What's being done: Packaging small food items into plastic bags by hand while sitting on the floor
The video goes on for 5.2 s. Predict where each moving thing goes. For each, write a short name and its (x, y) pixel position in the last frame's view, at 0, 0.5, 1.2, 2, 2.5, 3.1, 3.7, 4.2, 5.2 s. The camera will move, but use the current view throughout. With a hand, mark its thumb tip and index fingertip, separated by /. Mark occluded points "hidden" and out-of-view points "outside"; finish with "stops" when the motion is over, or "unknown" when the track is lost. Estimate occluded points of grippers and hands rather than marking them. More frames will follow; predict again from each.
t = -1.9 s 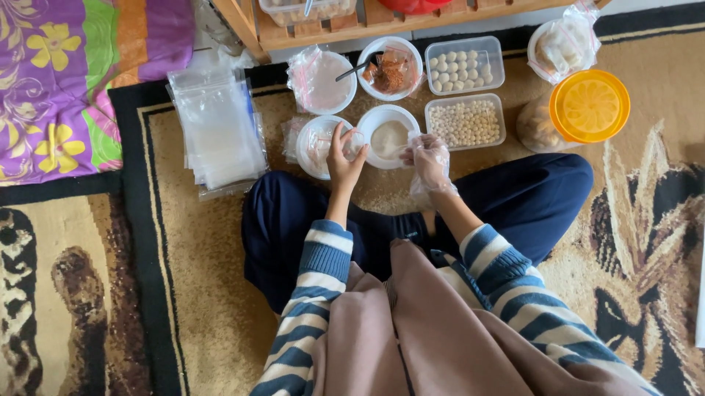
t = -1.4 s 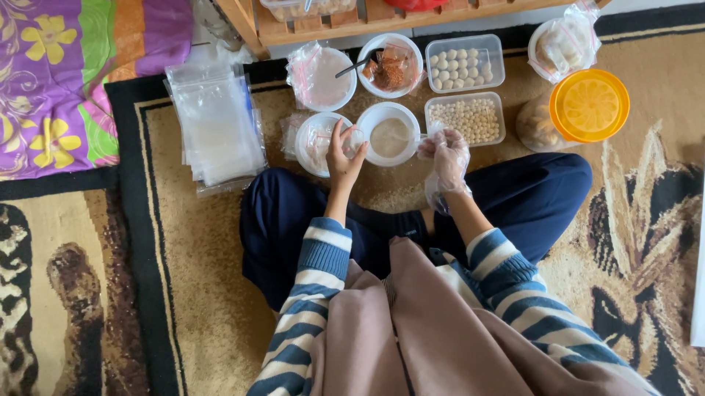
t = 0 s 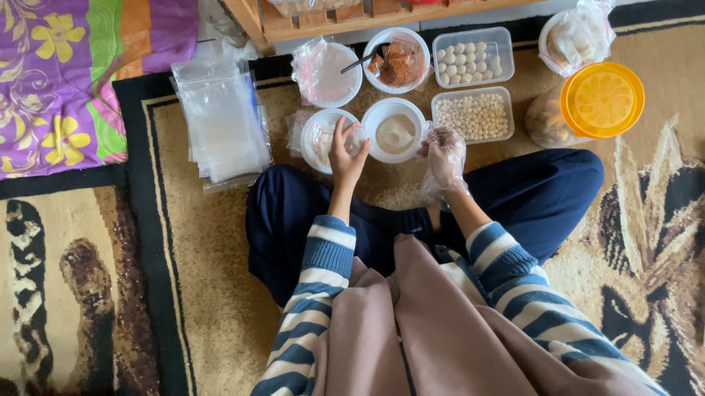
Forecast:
small clear zip bag: (356, 139) (358, 138) (358, 138) (355, 139) (355, 140) (356, 138) (357, 135) (407, 144) (424, 148)
left hand: (371, 141)/(343, 116) (372, 141)/(344, 116) (372, 141)/(344, 116) (370, 142)/(342, 117) (369, 142)/(341, 117) (370, 142)/(342, 116) (363, 141)/(340, 115) (409, 153)/(396, 115) (418, 153)/(413, 146)
right hand: (431, 133)/(428, 133) (427, 131)/(424, 131) (425, 129)/(420, 131) (436, 123)/(430, 122) (434, 118)/(429, 119) (433, 119)/(427, 122) (413, 134)/(443, 113) (419, 144)/(415, 138) (426, 158)/(432, 138)

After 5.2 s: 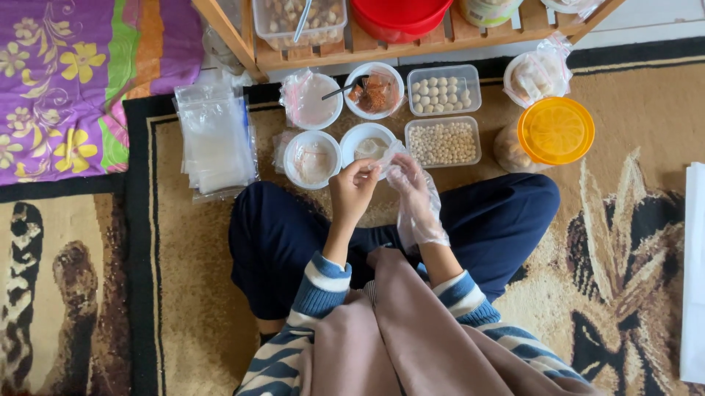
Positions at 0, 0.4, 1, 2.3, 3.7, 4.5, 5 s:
small clear zip bag: (384, 165) (386, 173) (380, 176) (381, 174) (380, 182) (302, 167) (298, 155)
left hand: (378, 169)/(374, 162) (377, 179)/(378, 176) (372, 181)/(371, 180) (376, 181)/(373, 185) (381, 187)/(375, 190) (310, 170)/(308, 169) (299, 153)/(291, 148)
right hand: (387, 174)/(393, 157) (386, 181)/(389, 173) (384, 179)/(384, 175) (382, 189)/(380, 183) (378, 192)/(383, 189) (427, 174)/(432, 170) (431, 165)/(437, 160)

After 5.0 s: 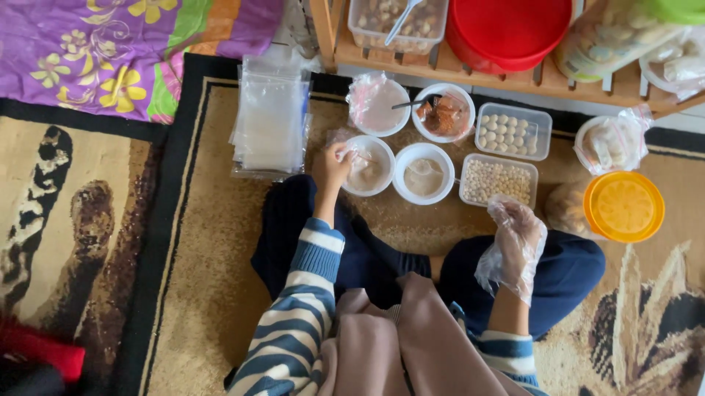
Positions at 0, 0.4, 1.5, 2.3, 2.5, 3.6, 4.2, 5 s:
small clear zip bag: hidden hidden (323, 133) (313, 148) (335, 150) (360, 153) (405, 206) (438, 227)
clear rectangular container lid: (498, 181) (498, 181) (501, 179) (546, 128) (527, 138) stops
pale blue plastic spoon: (403, 18) (403, 18) (403, 18) (403, 18) (403, 18) (403, 5) (455, 175) (471, 222)
left hand: (353, 153)/(345, 146) (352, 134)/(328, 127) (334, 136)/(317, 116) (326, 145)/(302, 131) (351, 155)/(326, 135) (381, 153)/(352, 125) (400, 210)/(412, 163) (441, 226)/(461, 201)
right hand: (491, 206)/(498, 203) (505, 199)/(512, 183) (485, 212)/(484, 170) (556, 156)/(541, 140) (516, 166)/(511, 149) (389, 29)/(385, 26) (488, 164)/(491, 159) (493, 199)/(492, 200)

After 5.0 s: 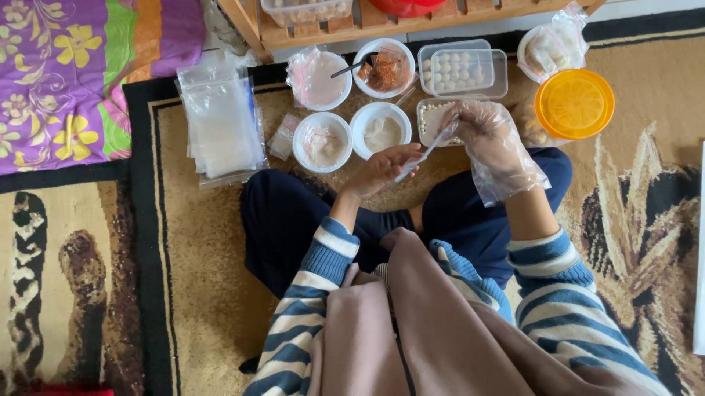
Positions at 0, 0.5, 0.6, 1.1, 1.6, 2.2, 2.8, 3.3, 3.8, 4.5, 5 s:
small clear zip bag: (403, 174) (413, 171) (412, 172) (415, 159) (430, 156) (428, 169) (432, 150) (411, 145) (417, 138) (413, 161) (398, 161)
pale blue plastic spoon: (425, 155) (438, 151) (439, 152) (441, 140) (456, 125) (457, 125) (464, 109) (473, 94) (472, 91) (488, 92) (488, 92)
left hand: (405, 171)/(418, 143) (415, 168)/(428, 154) (414, 166)/(428, 156) (425, 168)/(425, 146) (429, 160)/(434, 143) (440, 163)/(440, 157) (438, 146)/(441, 148) (426, 142)/(420, 132) (434, 136)/(424, 127) (429, 157)/(421, 151) (412, 154)/(404, 148)
right hand: (440, 127)/(438, 128) (453, 131)/(452, 136) (450, 134)/(450, 138) (441, 134)/(442, 130) (450, 113)/(455, 119) (455, 114)/(457, 113) (483, 89)/(486, 95) (504, 79)/(501, 87) (496, 82)/(493, 86) (433, 104)/(436, 89) (419, 105)/(405, 94)

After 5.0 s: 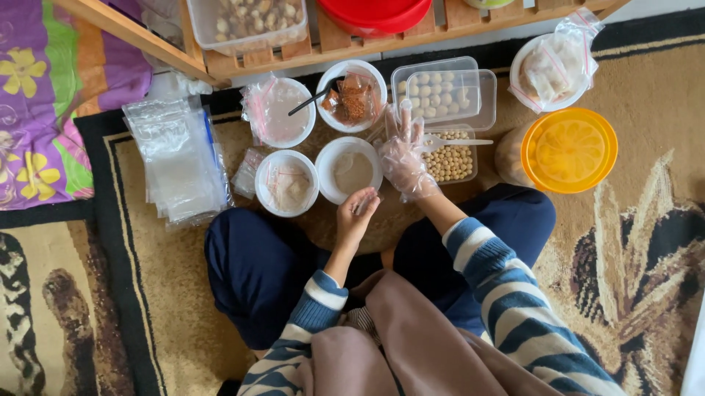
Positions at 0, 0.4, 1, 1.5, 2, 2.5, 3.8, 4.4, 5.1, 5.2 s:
small clear zip bag: (365, 205) (360, 202) (354, 198) (366, 200) (375, 187) (392, 168) (394, 158) (398, 157) (411, 157) (411, 155)
pale blue plastic spoon: (456, 142) (456, 142) (456, 142) (445, 141) (442, 141) (443, 145) (448, 139) (447, 134) stops
left hand: (379, 199)/(373, 188) (375, 196)/(369, 186) (365, 191)/(362, 184) (380, 193)/(368, 181) (391, 183)/(366, 162) (411, 167)/(387, 138) (412, 160)/(393, 132) (413, 164)/(397, 132) (427, 166)/(410, 137) (428, 164)/(410, 137)
right hand: (384, 148)/(369, 133) (391, 151)/(368, 144) (403, 155)/(404, 149) (469, 143)/(469, 136) (470, 146)/(464, 144) (471, 150)/(462, 147) (467, 119)/(463, 123) (478, 114)/(476, 114) (460, 123)/(459, 123) (456, 124)/(456, 125)

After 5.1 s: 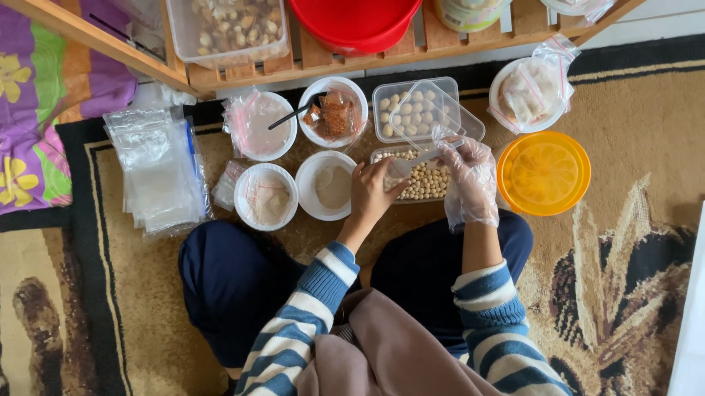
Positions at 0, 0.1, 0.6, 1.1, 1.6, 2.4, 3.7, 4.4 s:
small clear zip bag: (393, 176) (394, 173) (380, 172) (376, 174) (377, 178) (387, 173) (374, 174) (378, 173)
left hand: (409, 185)/(392, 156) (410, 183)/(392, 156) (392, 179)/(378, 152) (390, 179)/(380, 155) (389, 184)/(380, 159) (393, 181)/(387, 154) (381, 179)/(373, 155) (390, 176)/(377, 154)

